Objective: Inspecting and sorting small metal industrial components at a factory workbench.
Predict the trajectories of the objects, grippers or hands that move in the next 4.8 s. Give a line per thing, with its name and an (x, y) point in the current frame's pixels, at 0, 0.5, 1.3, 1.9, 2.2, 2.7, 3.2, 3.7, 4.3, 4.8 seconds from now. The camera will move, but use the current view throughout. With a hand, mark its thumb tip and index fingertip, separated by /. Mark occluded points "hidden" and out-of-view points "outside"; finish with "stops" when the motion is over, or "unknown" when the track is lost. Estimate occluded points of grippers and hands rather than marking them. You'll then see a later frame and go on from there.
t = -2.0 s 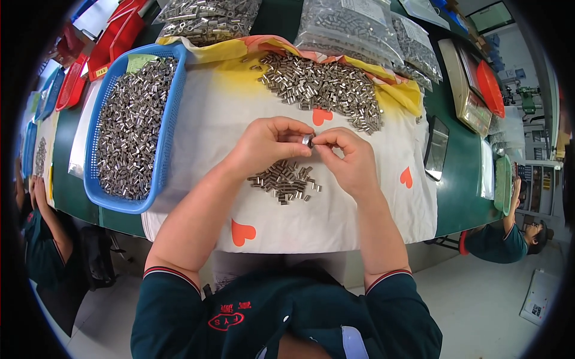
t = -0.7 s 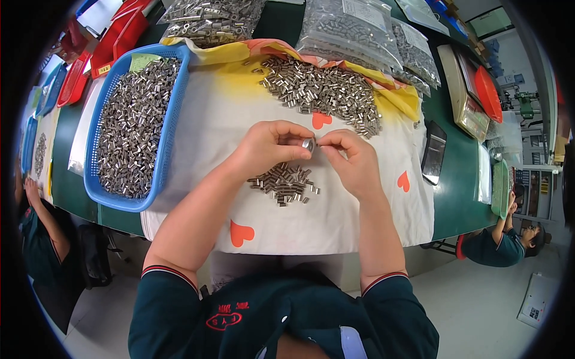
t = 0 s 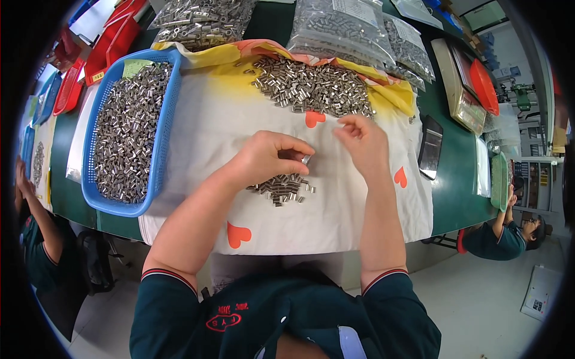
round steel ring gauge: (305, 160) (303, 145) (303, 146) (301, 145) (301, 150) (301, 146) (298, 135) (301, 138) (299, 149) (302, 155)
left hand: (303, 169)/(307, 152) (302, 154)/(305, 138) (302, 156)/(303, 140) (300, 152)/(303, 137) (301, 158)/(305, 141) (298, 156)/(304, 140) (297, 142)/(302, 130) (298, 148)/(304, 129) (300, 158)/(303, 140) (300, 167)/(305, 147)
right hand: (337, 132)/(341, 125) (326, 145)/(325, 140) (312, 154)/(315, 150) (313, 152)/(314, 149) (310, 155)/(312, 149) (335, 116)/(335, 114) (340, 121)/(339, 120) (314, 145)/(312, 138) (313, 153)/(312, 149) (351, 137)/(350, 135)

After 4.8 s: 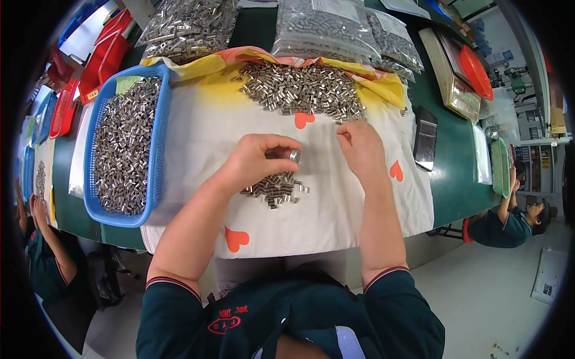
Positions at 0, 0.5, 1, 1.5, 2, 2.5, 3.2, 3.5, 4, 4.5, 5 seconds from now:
left hand: (294, 168)/(297, 149) (293, 157)/(296, 139) (296, 158)/(296, 142) (295, 165)/(295, 146) (292, 155)/(295, 138) (294, 158)/(295, 141) (292, 159)/(295, 142) (292, 156)/(295, 140) (292, 167)/(295, 147) (292, 166)/(296, 148) (293, 156)/(296, 139)
right hand: (343, 135)/(342, 133) (308, 153)/(306, 148) (306, 154)/(306, 150) (321, 139)/(322, 132) (311, 147)/(309, 141) (305, 153)/(306, 147) (324, 140)/(324, 136) (304, 152)/(303, 147) (316, 142)/(317, 135) (337, 132)/(337, 130) (308, 150)/(306, 144)

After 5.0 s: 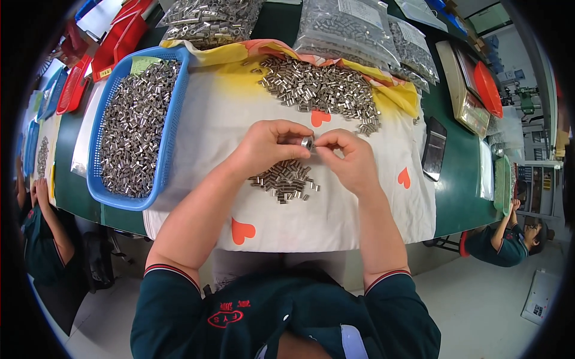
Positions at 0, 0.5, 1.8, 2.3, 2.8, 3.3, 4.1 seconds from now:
round steel ring gauge: (307, 143) (305, 143) (307, 145) (308, 151) (307, 159) (307, 144) (308, 153)
left hand: (306, 153)/(310, 136) (306, 153)/(309, 136) (307, 154)/(309, 137) (308, 159)/(311, 142) (301, 170)/(310, 154) (306, 152)/(309, 137) (304, 164)/(310, 147)
right hand: (321, 149)/(320, 142) (317, 150)/(317, 143) (319, 152)/(317, 145) (317, 150)/(319, 145) (349, 126)/(349, 124) (316, 152)/(317, 146) (357, 133)/(361, 133)

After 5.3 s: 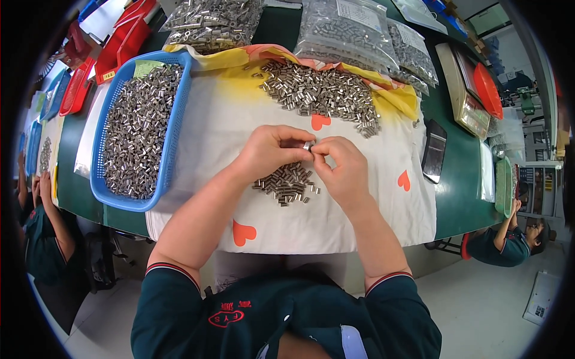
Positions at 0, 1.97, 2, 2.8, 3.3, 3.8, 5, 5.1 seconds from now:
round steel ring gauge: (308, 146) (315, 149) (315, 149) (311, 152) (308, 156) (308, 145) (291, 153) (293, 158)
left hand: (308, 154)/(311, 139) (313, 159)/(313, 142) (313, 160)/(314, 143) (312, 161)/(315, 145) (306, 166)/(310, 150) (303, 153)/(310, 137) (289, 159)/(298, 141) (289, 161)/(301, 145)
right hand: (318, 154)/(320, 148) (323, 157)/(324, 154) (323, 158)/(324, 154) (320, 157)/(321, 152) (359, 136)/(359, 130) (318, 152)/(318, 147) (318, 146)/(321, 142) (314, 149)/(315, 142)

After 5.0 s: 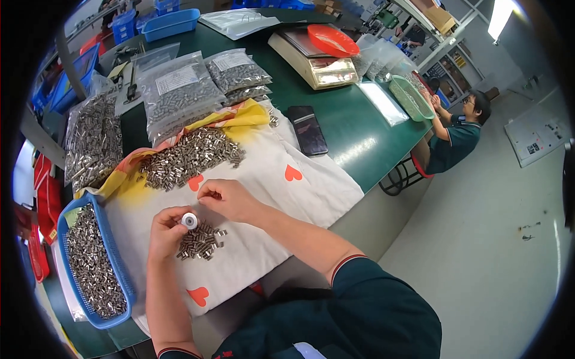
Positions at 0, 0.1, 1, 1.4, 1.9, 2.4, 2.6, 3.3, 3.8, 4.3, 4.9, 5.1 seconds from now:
round steel ring gauge: (189, 221) (189, 224) (162, 236) (176, 229) (170, 236) stops
bunch of small metal sleeves: (201, 241) (201, 241) (189, 253) (189, 252) (188, 252) (199, 259) (199, 259) (199, 259) (205, 262) (222, 258) (237, 269) (249, 281)
left hand: (188, 226)/(187, 209) (186, 229)/(188, 212) (170, 237)/(161, 228) (180, 233)/(175, 227) (178, 250)/(170, 243) (174, 278)/(164, 272) (177, 278)/(168, 272) (180, 293)/(174, 288) (254, 281)/(260, 277) (248, 275)/(255, 270) (261, 258)/(273, 252) (258, 256)/(273, 249)
right hand: (202, 203)/(203, 198) (203, 206)/(201, 200) (206, 257)/(192, 241) (206, 251)/(201, 243) (203, 247)/(205, 239) (192, 227)/(200, 228) (165, 222)/(174, 227) (141, 203)/(143, 195) (212, 252)/(208, 240) (223, 247)/(220, 231) (233, 254)/(233, 251) (245, 266)/(244, 262)

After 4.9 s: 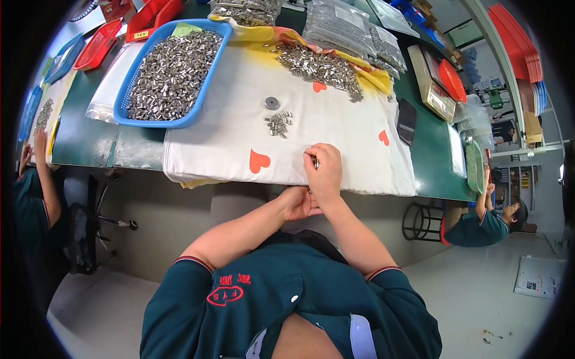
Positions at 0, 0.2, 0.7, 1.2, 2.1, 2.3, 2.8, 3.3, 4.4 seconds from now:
bunch of small metal sleeves: (316, 162) (318, 179) (310, 192) (309, 192) (288, 193) (286, 191) (287, 195) (288, 195) (174, 54)
smaller bunch of metal sleeves: (279, 123) (279, 123) (279, 123) (279, 123) (271, 121) (277, 127) (293, 175) hidden hidden
left hand: (314, 183)/(327, 186) (313, 180)/(328, 183) (310, 178)/(323, 182) (307, 176)/(317, 177) (285, 175)/(297, 178) (285, 174)/(297, 176) (290, 174)/(303, 174) (290, 172)/(305, 174) (168, 38)/(180, 39)
right hand: (307, 157)/(310, 154) (309, 174)/(311, 170) (312, 207)/(310, 203) (336, 167)/(337, 156) (265, 125)/(271, 113) (271, 123)/(273, 118) (286, 168)/(286, 163) (290, 202)/(288, 196) (334, 191)/(332, 189)

